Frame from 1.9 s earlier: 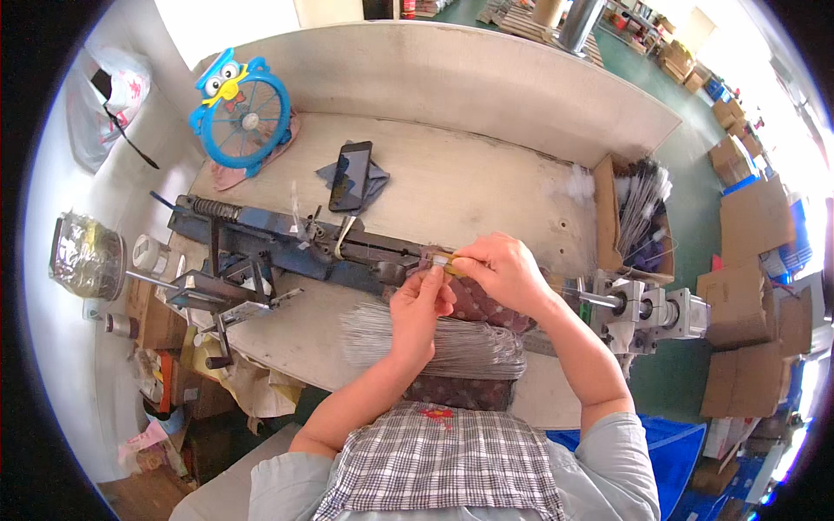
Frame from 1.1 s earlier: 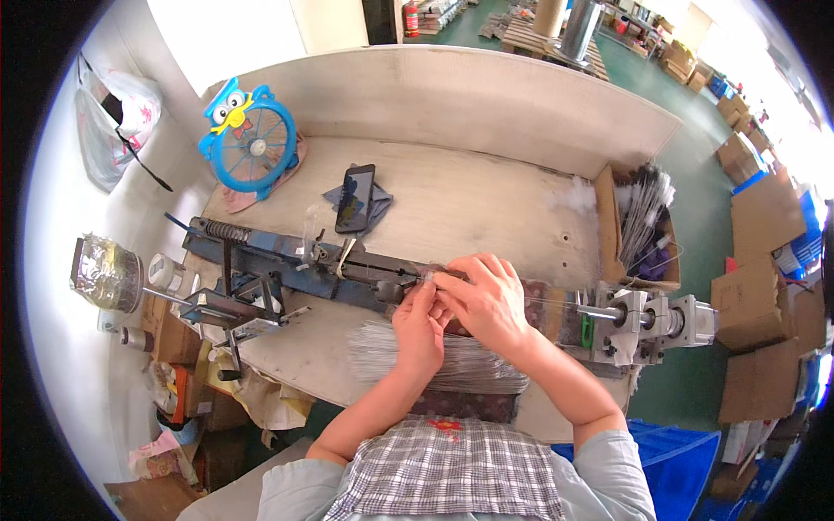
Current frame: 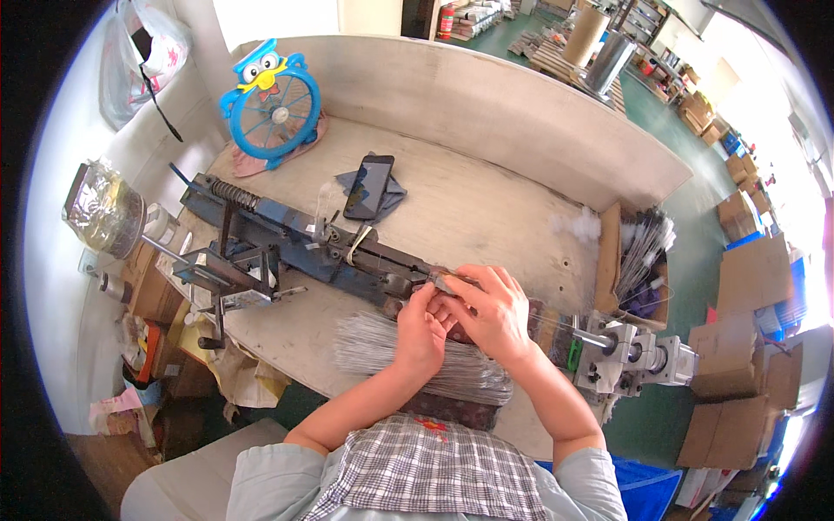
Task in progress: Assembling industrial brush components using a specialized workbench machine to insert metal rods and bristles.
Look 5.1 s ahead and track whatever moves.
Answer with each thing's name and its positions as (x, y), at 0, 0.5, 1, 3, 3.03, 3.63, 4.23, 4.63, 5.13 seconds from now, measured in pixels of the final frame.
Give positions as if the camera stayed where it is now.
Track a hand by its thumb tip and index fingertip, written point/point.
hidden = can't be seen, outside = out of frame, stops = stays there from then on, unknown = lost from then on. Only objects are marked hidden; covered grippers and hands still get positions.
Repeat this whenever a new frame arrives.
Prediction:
wire brush stem: hidden hidden hidden hidden hidden (469, 346) (589, 288) (552, 248) (505, 268)
white bristle tuft: (440, 281) (445, 282) (446, 283) (461, 290) (461, 290) (461, 290) (461, 290) (456, 299) hidden
left hand: (424, 286)/(443, 284) (443, 292)/(449, 287) (444, 291)/(449, 288) (216, 318)/(227, 317) (205, 317)/(216, 317) (371, 322)/(376, 311) (415, 312)/(446, 335) (553, 320)/(556, 313) (493, 330)/(501, 320)
right hand: (451, 303)/(451, 281) (463, 303)/(464, 285) (467, 305)/(468, 288) (488, 354)/(489, 353) (490, 354)/(491, 352) (516, 362)/(520, 357) (633, 334)/(631, 316) (586, 313)/(583, 294) (555, 320)/(555, 314)

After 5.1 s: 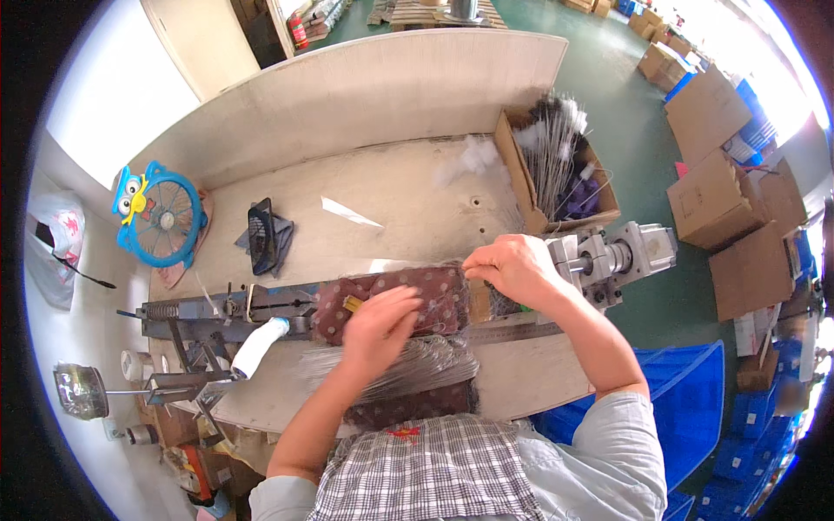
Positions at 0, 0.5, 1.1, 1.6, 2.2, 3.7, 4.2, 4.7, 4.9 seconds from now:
small brass-yellow comb tool: (353, 305) (353, 305) (353, 305) (353, 305) (370, 312) (407, 274) (375, 282) (361, 295) (363, 291)
white-wrapped clamp lever: (259, 346) (259, 346) (274, 344) (328, 342) (321, 345) stops
wire brush stem: (397, 247) (386, 244) (394, 294) (359, 307) stops
white bristle tuft: hidden hidden hidden hidden hidden (365, 294) (325, 299) stops
left hand: (416, 313)/(419, 300) (335, 357)/(337, 349) (307, 331)/(327, 333) (352, 325)/(354, 320) (245, 405)/(244, 406) (378, 302)/(390, 299) (343, 301)/(357, 299) (337, 302)/(360, 307) (322, 298)/(356, 291)
right hand: (472, 274)/(472, 266) (469, 279)/(467, 273) (330, 299)/(332, 295) (371, 305)/(361, 297) (378, 320)/(379, 310) (419, 277)/(415, 264) (394, 282)/(392, 273) (356, 288)/(357, 285) (354, 297)/(356, 284)

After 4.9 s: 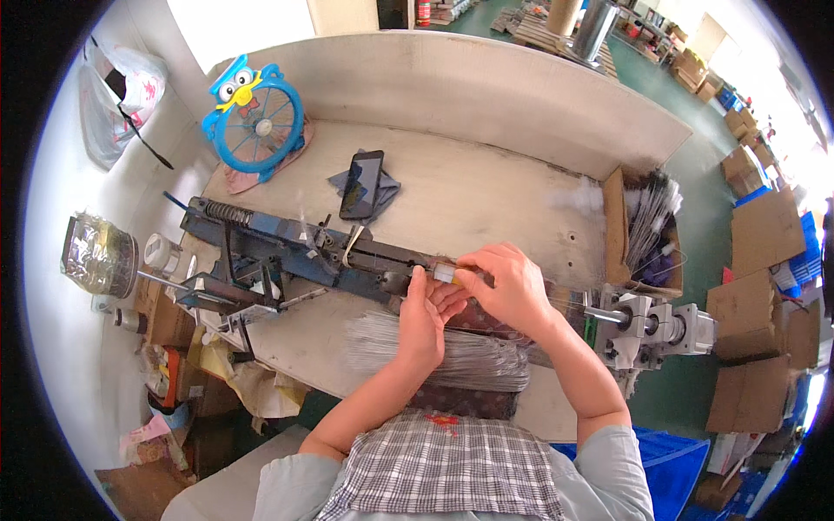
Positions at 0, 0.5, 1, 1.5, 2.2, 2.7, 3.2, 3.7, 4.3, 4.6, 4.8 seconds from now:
small brass-yellow comb tool: (463, 276) hidden hidden hidden hidden hidden (448, 287) stops
white-wrapped clamp lever: (420, 313) (420, 313) (420, 313) (420, 313) (420, 313) (420, 313) (420, 313) (420, 313) (430, 310) (349, 289) (349, 289)
black cutter crank handle: (242, 357) (242, 357) (242, 357) (242, 357) (242, 357) (242, 357) (242, 357) (220, 362) stops
wire brush stem: hidden hidden hidden hidden hidden hidden hidden hidden (504, 340) (604, 252) (585, 192)
white bristle tuft: (443, 274) (440, 272) (439, 276) (439, 276) (441, 275) (455, 281) (473, 284) stops
left hand: (423, 268)/(455, 274) (435, 277)/(444, 270) (439, 277)/(448, 270) (440, 278)/(449, 272) (442, 278)/(450, 268) (396, 274)/(451, 267) (346, 316)/(352, 304) (221, 341)/(232, 339) (420, 282)/(450, 298) (420, 320)/(442, 330) (562, 306)/(566, 292)
right hand: (460, 278)/(462, 267) (462, 287)/(457, 272) (466, 290)/(460, 270) (465, 289)/(468, 269) (465, 290)/(462, 271) (497, 300)/(497, 292) (513, 333)/(513, 325) (525, 335)/(527, 330) (554, 351)/(550, 341) (642, 304)/(639, 289) (603, 276)/(599, 261)

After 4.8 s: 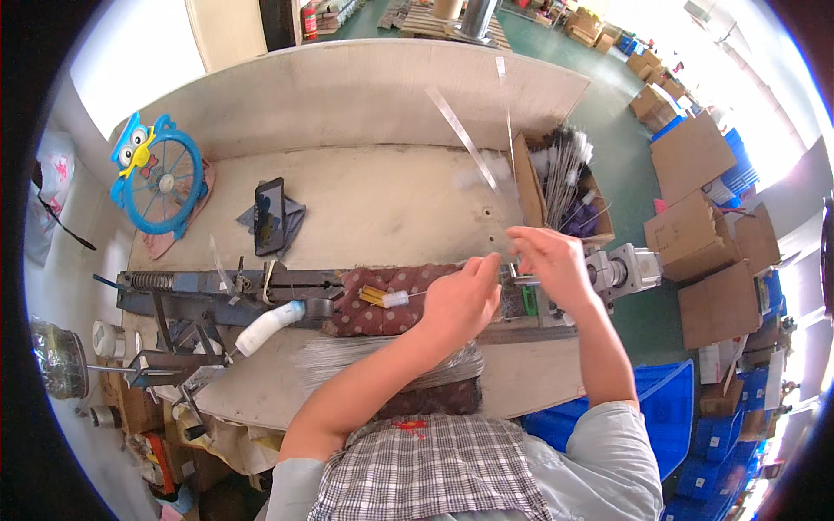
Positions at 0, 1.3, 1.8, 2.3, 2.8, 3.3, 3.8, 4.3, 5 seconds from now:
small brass-yellow comb tool: (373, 297) (373, 297) (373, 297) (390, 304) (404, 299) (435, 276) (375, 267) (379, 285) hidden
white-wrapped clamp lever: (270, 328) (368, 327) (354, 325) (350, 332) (350, 332) (350, 332) hidden hidden hidden
wire brush stem: (485, 169) (447, 282) (426, 288) stops
white bristle tuft: hidden hidden hidden hidden (276, 346) (415, 282) (363, 282) stops
left hand: (490, 286)/(491, 271) (343, 314)/(359, 340) (378, 324)/(370, 320) (244, 353)/(253, 353) (277, 352)/(285, 352) (413, 293)/(422, 290) (362, 292)/(375, 293) (336, 291)/(370, 285) (364, 291)/(369, 284)
right hand: (524, 246)/(516, 233) (354, 290)/(359, 286) (388, 319)/(380, 305) (397, 308)/(382, 294) (422, 297)/(410, 285) (449, 279)/(441, 268) (395, 274)/(392, 264) (380, 287)/(380, 274) (395, 297)/(387, 282)

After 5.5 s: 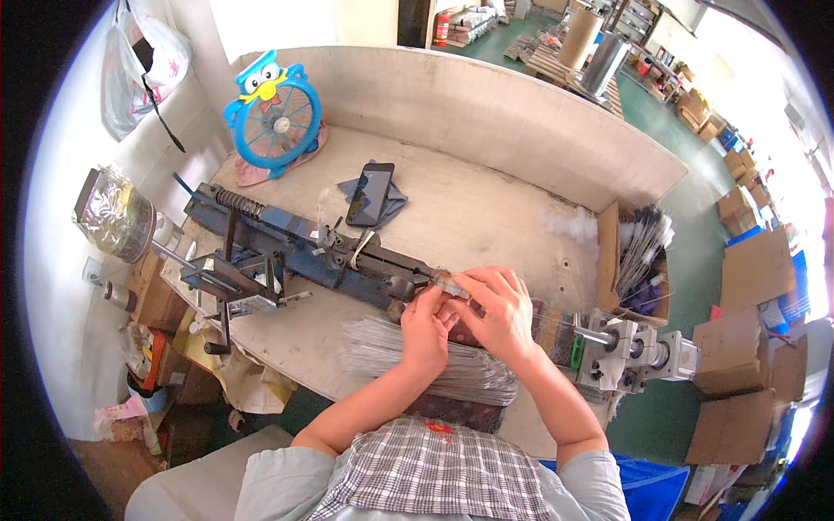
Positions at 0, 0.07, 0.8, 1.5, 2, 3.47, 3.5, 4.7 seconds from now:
white-wrapped clamp lever: hidden hidden hidden hidden hidden (428, 323) (438, 326) (394, 315)
wire brush stem: hidden hidden hidden hidden hidden (485, 347) (490, 349) (524, 252)
left hand: (436, 289)/(444, 285) (435, 289)/(444, 285) (436, 290)/(446, 285) (452, 291)/(454, 281) (409, 281)/(450, 282) (437, 309)/(435, 313) (443, 307)/(446, 314) (538, 324)/(537, 318)
right hand: (460, 303)/(458, 281) (457, 302)/(458, 279) (463, 301)/(467, 278) (472, 305)/(477, 283) (489, 313)/(492, 306) (528, 364)/(524, 354) (528, 364)/(525, 354) (564, 308)/(565, 306)

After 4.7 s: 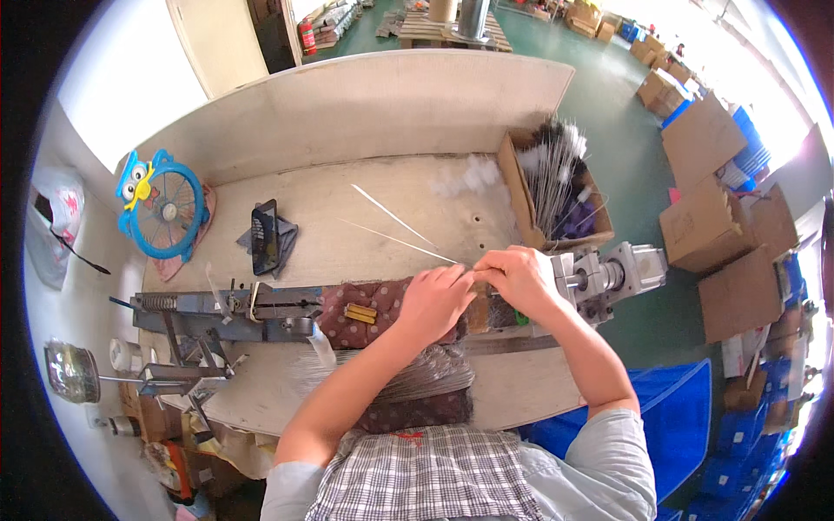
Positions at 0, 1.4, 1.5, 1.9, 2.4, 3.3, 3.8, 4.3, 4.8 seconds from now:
small brass-yellow comb tool: (361, 314) (361, 314) (349, 311) (375, 322) (387, 296) (350, 288) (364, 297) hidden hidden
white-wrapped clamp lever: (322, 345) (334, 339) (328, 336) (339, 342) (339, 342) hidden hidden hidden hidden
wire brush stem: (407, 234) (393, 304) (393, 304) (393, 304) (393, 304) hidden hidden hidden hidden
white bristle tuft: hidden hidden hidden hidden (309, 348) (344, 297) (345, 300) (335, 302) (338, 303)
left hand: (466, 294)/(463, 288) (361, 338)/(348, 335) (356, 343)/(341, 337) (234, 369)/(247, 368) (303, 357)/(312, 356) (343, 308)/(356, 307) (322, 305)/(354, 299) (339, 308)/(346, 300) (340, 308)/(343, 301)
right hand: (480, 271)/(482, 267) (371, 325)/(362, 316) (370, 331)/(358, 319) (378, 329)/(370, 318) (395, 301)/(387, 289) (364, 289)/(366, 280) (360, 301)/(360, 288) (359, 312)/(350, 297) (361, 314)/(349, 299)

